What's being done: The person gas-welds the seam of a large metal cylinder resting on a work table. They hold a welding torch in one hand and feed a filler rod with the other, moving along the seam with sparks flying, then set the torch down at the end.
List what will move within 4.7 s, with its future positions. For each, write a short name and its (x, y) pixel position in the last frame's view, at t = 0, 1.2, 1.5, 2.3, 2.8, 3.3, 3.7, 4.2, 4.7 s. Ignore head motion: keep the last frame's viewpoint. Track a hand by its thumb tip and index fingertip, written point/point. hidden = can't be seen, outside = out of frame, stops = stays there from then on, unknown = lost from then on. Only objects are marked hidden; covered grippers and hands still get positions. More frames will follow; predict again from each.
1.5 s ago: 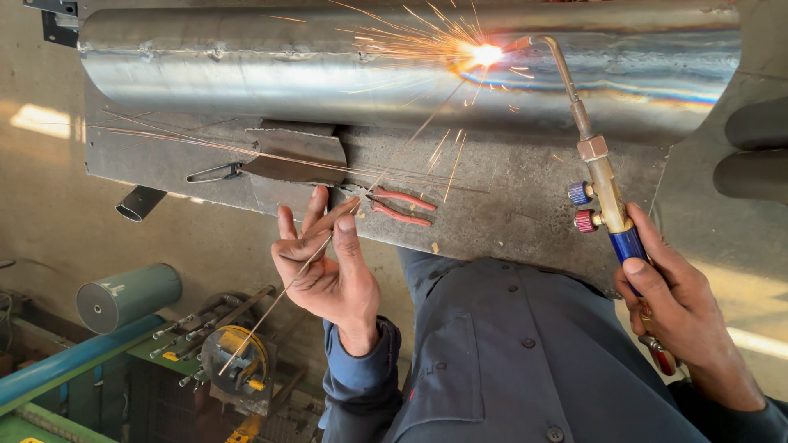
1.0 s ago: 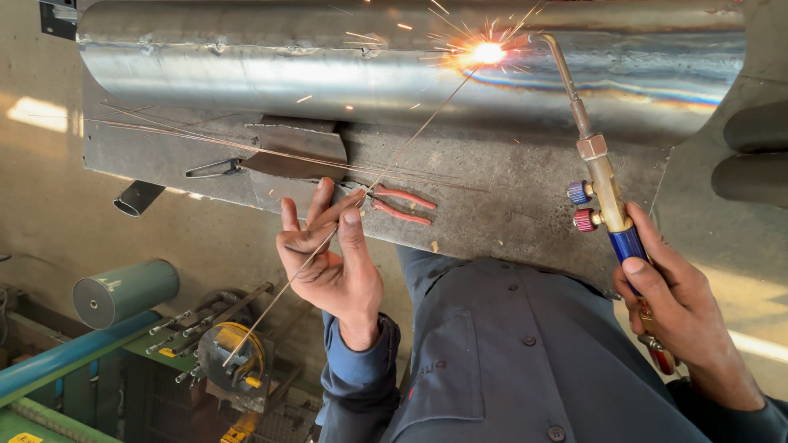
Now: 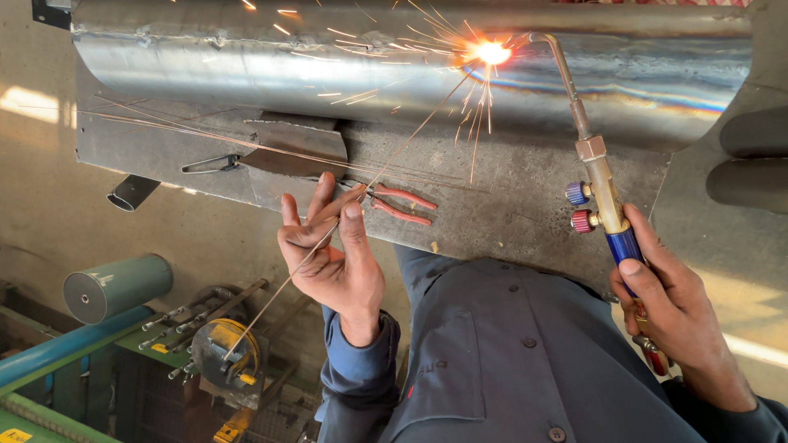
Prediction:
brass gas welding torch with blue handle: (605, 188) (596, 184) (596, 184) (595, 185) (593, 185) (595, 186) (595, 182) (590, 180) (587, 183)
thin metal filler rod: (347, 214) (342, 205) (341, 204) (346, 202) stops
left hand: (353, 203)/(333, 222) (348, 193)/(329, 210) (348, 192)/(329, 211) (354, 191)/(335, 207) (348, 191)/(328, 205) stops
right hand: (627, 267)/(630, 212) (621, 261)/(622, 206) (621, 262)/(623, 207) (621, 263)/(622, 210) (615, 259)/(616, 205) (619, 263)/(621, 210) (618, 258)/(621, 205) (614, 255)/(616, 203) (613, 258)/(615, 203)

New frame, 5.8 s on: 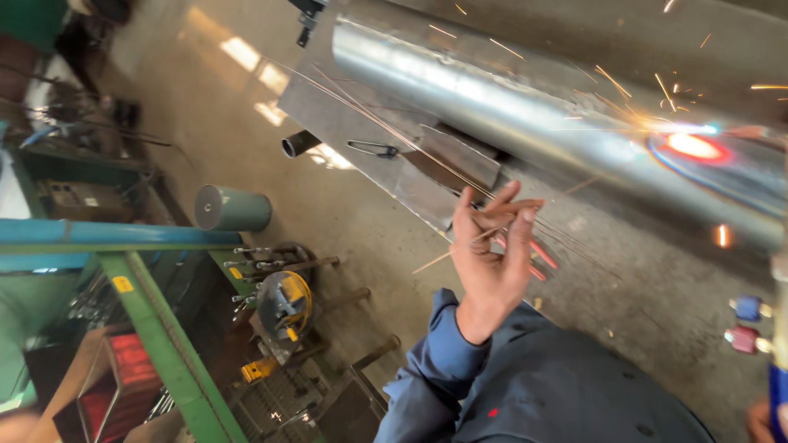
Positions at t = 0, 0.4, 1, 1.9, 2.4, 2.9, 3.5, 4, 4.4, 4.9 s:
brass gas welding torch with blue handle: (782, 302) (764, 310) (732, 325) (721, 334) (726, 330) (717, 323) (715, 322) (715, 317) (713, 314) (717, 319)
thin metal filler rod: (532, 217) (536, 207) (467, 230) (486, 249) (491, 253) (487, 250) (495, 245) (490, 239) stops
left hand: (526, 210)/(501, 217) (521, 214)/(504, 217) (500, 236)/(481, 200) (476, 253)/(488, 241) (483, 259)/(461, 267) (477, 253)/(455, 262) (481, 251)/(461, 256) (480, 244)/(462, 247) (482, 241)/(463, 244) (486, 240)/(467, 243)

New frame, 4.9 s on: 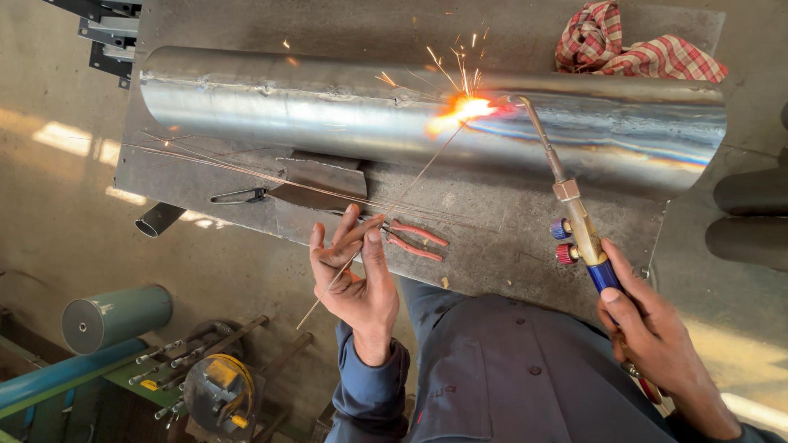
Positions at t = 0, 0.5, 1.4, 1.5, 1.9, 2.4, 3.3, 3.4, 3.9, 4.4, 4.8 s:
brass gas welding torch with blue handle: (580, 221) (579, 216) (571, 216) (575, 218) (575, 215) (570, 214) (566, 210) (565, 210) (564, 209) (579, 215) (599, 219)
thin metal filler rod: (380, 224) (381, 221) (377, 217) (379, 217) (379, 216) (374, 214) (371, 206) (371, 206) (371, 202) (364, 208) (370, 205)
left hand: (374, 231)/(357, 241) (373, 228)/(357, 238) (371, 223)/(353, 229) (373, 222)/(354, 228) (372, 221)/(354, 228) (369, 218)/(352, 226) (367, 209)/(353, 222) (366, 209)/(352, 222) (365, 205)/(351, 217) (362, 209)/(345, 224) (362, 215)/(348, 229)
right hand: (604, 293)/(607, 245) (603, 289)/(605, 242) (599, 287)/(601, 241) (601, 288)/(603, 243) (601, 286)/(602, 241) (596, 284)/(597, 238) (592, 279)/(591, 233) (591, 278)/(591, 232) (591, 275)/(590, 230) (609, 291)/(606, 239) (620, 294)/(625, 247)

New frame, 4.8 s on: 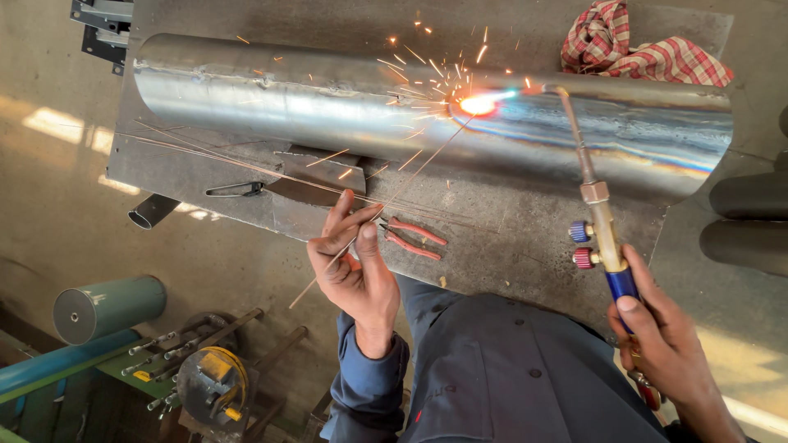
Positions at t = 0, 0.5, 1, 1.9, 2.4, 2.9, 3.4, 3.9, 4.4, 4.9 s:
brass gas welding torch with blue handle: (603, 228) (585, 227) (584, 225) (586, 221) (590, 227) (587, 223) (572, 216) stops
thin metal filler rod: (377, 213) (387, 209) (391, 206) (374, 211) (393, 204) (394, 202) (368, 206) (385, 200) stops
left hand: (368, 224)/(354, 238) (378, 220)/(363, 232) (380, 217)/(366, 230) (364, 222)/(348, 237) (383, 217)/(365, 229) (382, 211)/(365, 223) (354, 218)/(337, 230) (369, 213)/(353, 226) (371, 212)/(354, 222) (370, 210)/(355, 219)
right hand: (623, 303)/(629, 256) (606, 298)/(611, 251) (605, 296)/(610, 250) (613, 297)/(613, 245) (610, 299)/(616, 250) (606, 295)/(612, 247) (597, 289)/(600, 240) stops

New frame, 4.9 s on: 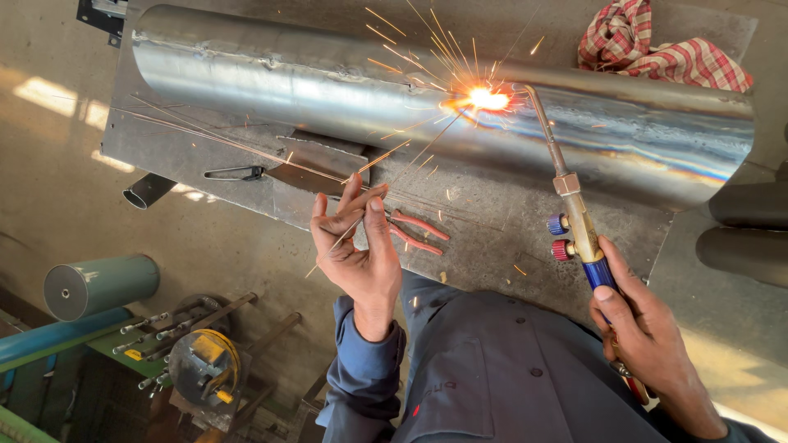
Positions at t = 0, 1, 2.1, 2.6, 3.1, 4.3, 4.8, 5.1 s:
brass gas welding torch with blue handle: (579, 218) (591, 225) (628, 322) outside outside (434, 238) (447, 226) (443, 227)
thin metal filler rod: (388, 191) (376, 187) (341, 186) (341, 186) (355, 179) (335, 139) (321, 132) (321, 129)
left hand: (377, 201)/(361, 210) (365, 196)/(351, 201) (393, 276)/(391, 244) (265, 368)/(269, 352) (232, 318)/(226, 290) (180, 135)/(163, 134) (172, 103)/(145, 107) (169, 96)/(141, 101)
right hand: (599, 291)/(604, 243) (611, 303)/(613, 250) (599, 400)/(628, 363) outside outside (407, 318)/(442, 280) (424, 303)/(454, 269) (420, 304)/(449, 270)

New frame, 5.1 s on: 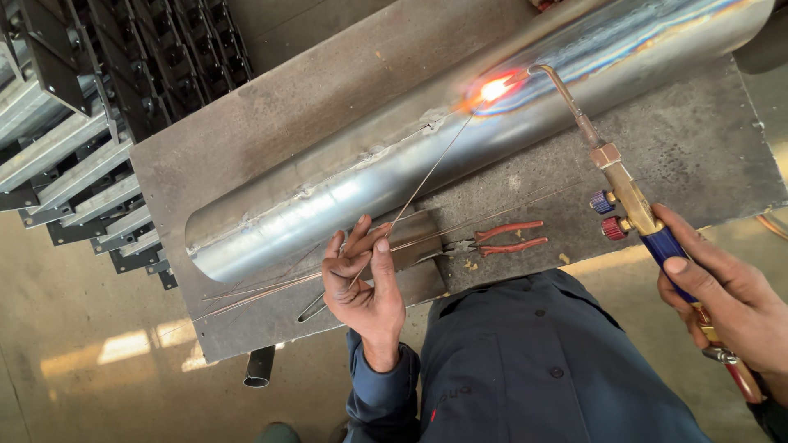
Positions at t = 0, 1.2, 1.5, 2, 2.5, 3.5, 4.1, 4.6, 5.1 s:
brass gas welding torch with blue handle: (625, 190) (621, 195) (619, 196) (615, 197) (613, 197) (609, 199) stops
right hand: (675, 264)/(663, 220) (666, 271)/(657, 225) (664, 272)/(655, 227) (662, 270)/(651, 225) (659, 272)/(649, 227) (652, 272)/(646, 227) stops

